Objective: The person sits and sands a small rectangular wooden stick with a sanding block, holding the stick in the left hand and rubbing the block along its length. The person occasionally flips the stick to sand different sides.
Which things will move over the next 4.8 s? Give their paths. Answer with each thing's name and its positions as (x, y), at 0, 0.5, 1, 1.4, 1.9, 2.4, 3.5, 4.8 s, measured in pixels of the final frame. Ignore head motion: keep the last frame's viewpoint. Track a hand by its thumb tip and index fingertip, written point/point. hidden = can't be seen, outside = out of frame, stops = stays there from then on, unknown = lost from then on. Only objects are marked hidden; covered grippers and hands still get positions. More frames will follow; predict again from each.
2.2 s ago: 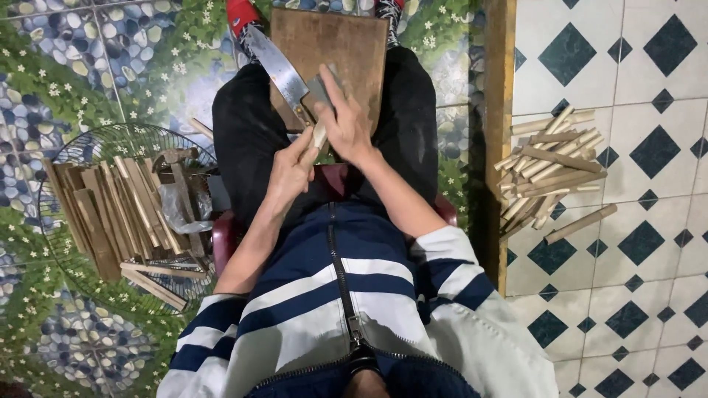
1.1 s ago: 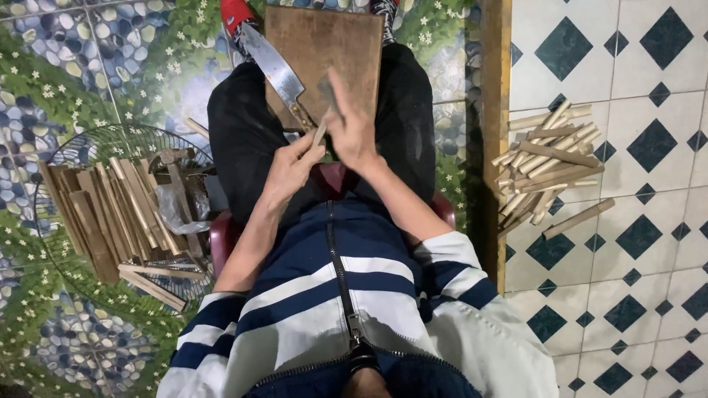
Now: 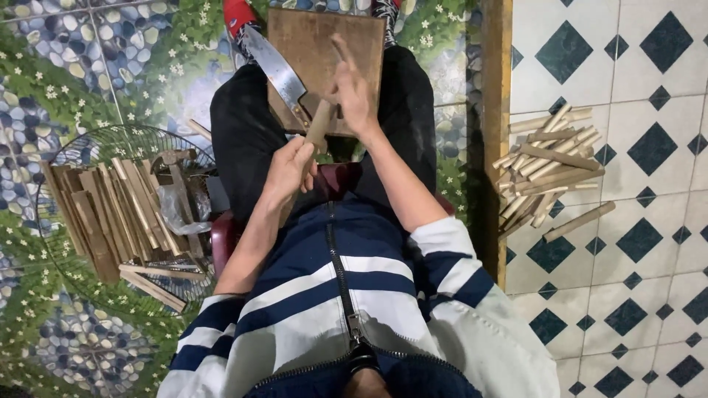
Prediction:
flat wooden stick: (310, 144) (311, 149) (302, 169) (307, 164) (308, 153) (310, 151) (309, 152) (305, 159)
gray sanding block: (340, 69) (325, 87) (316, 95) (340, 95) (341, 62) (322, 85) (320, 101) (321, 99)
left hand: (312, 146)/(316, 158) (316, 143)/(313, 162) (311, 137)/(327, 146) (312, 136)/(333, 148) (308, 136)/(325, 152) (313, 145)/(307, 163) (315, 146)/(306, 160) (316, 146)/(310, 156)
right hand: (340, 67)/(335, 37) (322, 67)/(318, 43) (308, 108)/(321, 64) (332, 97)/(342, 59) (341, 66)/(344, 37) (313, 80)/(310, 51) (316, 111)/(321, 76) (302, 115)/(306, 81)

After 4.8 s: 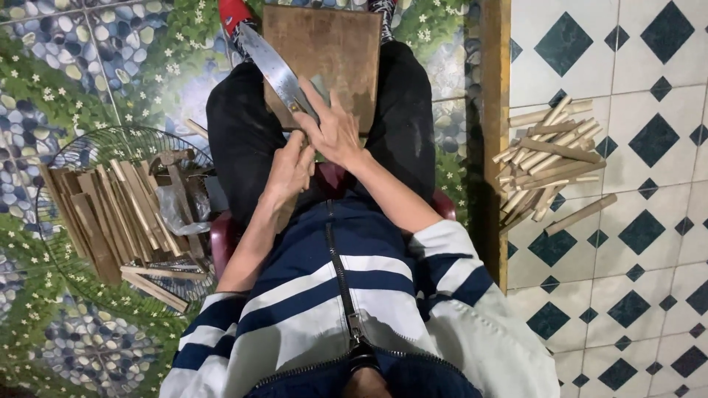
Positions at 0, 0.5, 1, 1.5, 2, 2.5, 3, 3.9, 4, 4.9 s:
flat wooden stick: (302, 157) (306, 152) (311, 146) (315, 148) (318, 150) (317, 150) (313, 145) (304, 150) (306, 146) (296, 161)
gray sanding block: (317, 96) (318, 101) (330, 90) (328, 75) (332, 86) (331, 92) (331, 104) hidden hidden (329, 102)
left hand: (313, 144)/(307, 154) (317, 144)/(322, 133) (319, 146)/(317, 147) (322, 152)/(322, 149) (324, 155)/(322, 134) (326, 152)/(311, 163) (318, 151)/(324, 129) (318, 147)/(313, 123) (316, 146)/(310, 125) (314, 151)/(310, 141)
right hand: (299, 113)/(301, 78) (303, 117)/(306, 86) (317, 90)/(322, 54) (317, 61)/(309, 45) (313, 77)/(307, 60) (316, 97)/(311, 75) (323, 104)/(323, 76) (326, 60)/(311, 53) (340, 58)/(331, 42) (319, 106)/(315, 85)

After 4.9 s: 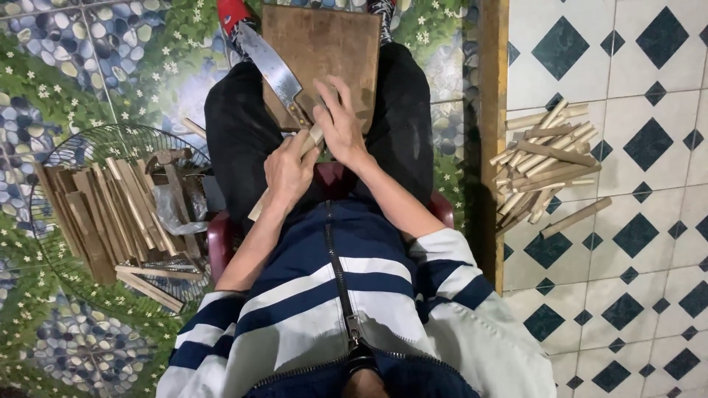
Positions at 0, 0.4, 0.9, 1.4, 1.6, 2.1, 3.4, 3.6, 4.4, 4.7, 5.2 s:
flat wooden stick: (294, 161) (297, 151) (301, 153) (307, 151) (306, 148) (306, 151) (281, 176) (283, 174) (283, 173) (284, 172) (289, 168)
gray sanding block: (329, 102) hidden hidden hidden hidden (326, 118) (326, 113) (324, 131) (324, 125) (336, 116) (333, 127)
left hand: (313, 151)/(309, 141) (312, 148)/(302, 133) (315, 155)/(307, 139) (316, 155)/(316, 135) (312, 153)/(314, 130) (313, 153)/(310, 128) (317, 145)/(306, 124) (310, 152)/(310, 127) stops
right hand: (318, 106)/(314, 85) (331, 77)/(328, 54) (320, 63)/(313, 50) (309, 78)/(304, 68) (341, 61)/(332, 44) (321, 61)/(309, 50) (333, 65)/(309, 60) (333, 82)/(326, 66) (317, 94)/(312, 67) (328, 64)/(317, 43) (322, 78)/(310, 55)

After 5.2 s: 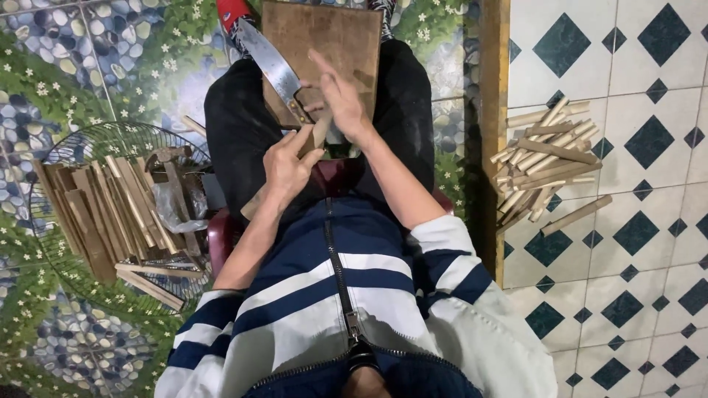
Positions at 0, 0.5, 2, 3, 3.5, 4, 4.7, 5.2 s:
flat wooden stick: (288, 166) (312, 135) (307, 141) (294, 162) (281, 173) (279, 179) (289, 170) (297, 152)
gray sanding block: (332, 125) (346, 99) (341, 86) (334, 124) (323, 128) (325, 115) (343, 138) (358, 157)
left hand: (320, 151)/(313, 128) (317, 147)/(305, 121) (312, 149)/(312, 128) (315, 147)/(320, 122) (313, 144)/(311, 125) (306, 149)/(306, 128) (321, 151)/(310, 137) (320, 144)/(305, 138)
right hand: (321, 75)/(310, 52) (365, 71)/(334, 57) (326, 86)/(325, 58) (327, 62)/(311, 50) (320, 94)/(311, 72) (316, 118)/(309, 89) (319, 91)/(310, 68) (330, 113)/(327, 117)

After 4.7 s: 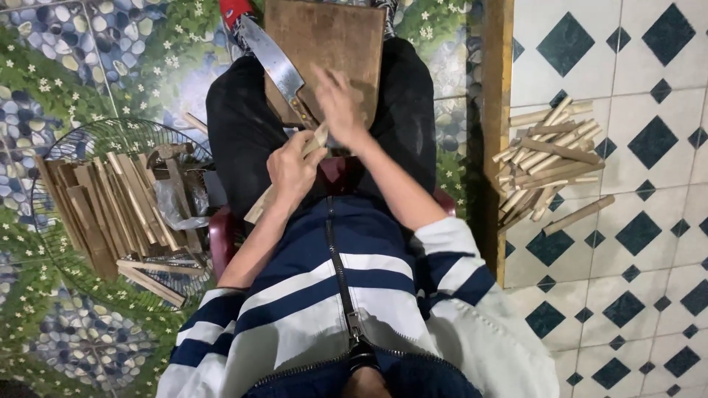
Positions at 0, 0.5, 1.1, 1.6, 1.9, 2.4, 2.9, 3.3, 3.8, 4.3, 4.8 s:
flat wooden stick: (290, 168) (298, 151) (310, 153) (314, 157) (314, 154) (312, 162) (315, 147) (313, 149) (317, 151) (314, 149) (285, 174)
gray sanding block: (345, 137) (360, 156) (363, 147) (364, 152) (354, 153) (341, 146) (343, 155) (338, 131) (341, 141) (333, 143) (324, 148)
left hand: (323, 149)/(312, 135) (321, 142)/(307, 136) (323, 158)/(315, 153) (325, 162)/(320, 158) (325, 157)/(322, 152) (324, 156)/(311, 171) (322, 149)/(308, 167) (322, 151)/(300, 168) (323, 152)/(300, 165) (325, 151)/(308, 169) (314, 148)/(316, 144)
right hand: (321, 89)/(312, 65) (332, 111)/(329, 115) (336, 139)/(324, 147) (340, 138)/(323, 138) (355, 142)/(316, 120) (346, 121)/(307, 93) (340, 129)/(310, 96) (333, 86)/(303, 59) (324, 85)/(296, 63) (313, 96)/(292, 74) (310, 108)/(307, 73)

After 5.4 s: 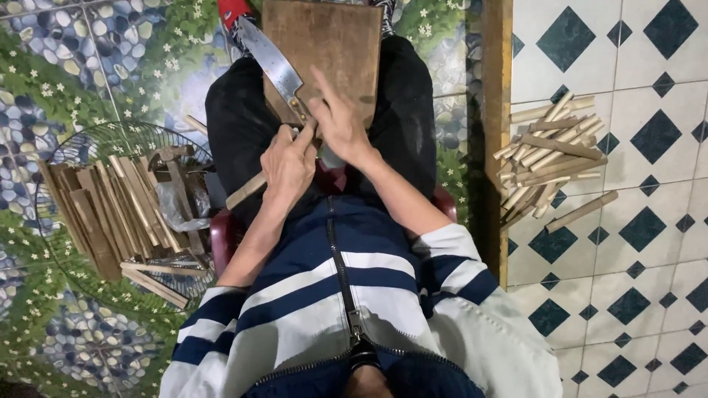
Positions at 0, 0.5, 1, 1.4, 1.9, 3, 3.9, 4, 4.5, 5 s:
flat wooden stick: (274, 170) (283, 165) (313, 151) (317, 147) (312, 152) (312, 154) (313, 155) (313, 153) (307, 151) (311, 136)
gray sanding block: (330, 150) (346, 135) (354, 121) (361, 110) (348, 130) (343, 128) (337, 103) (332, 107) (322, 116) (354, 75)
left hand: (305, 144)/(314, 117) (322, 145)/(318, 116) (324, 163)/(316, 157) (313, 169)/(316, 148) (311, 168)/(310, 144) (312, 170)/(314, 154) (314, 165)/(320, 161) (314, 163)/(315, 163) (312, 159)/(304, 165) (307, 158)/(313, 147)
right hand: (315, 100)/(315, 67) (322, 109)/(320, 80) (311, 104)/(311, 75) (352, 53)/(352, 29) (333, 71)/(323, 59) (330, 63)/(334, 40) (311, 133)/(296, 103) (310, 125)/(296, 97) (312, 125)/(312, 90) (343, 66)/(346, 40)

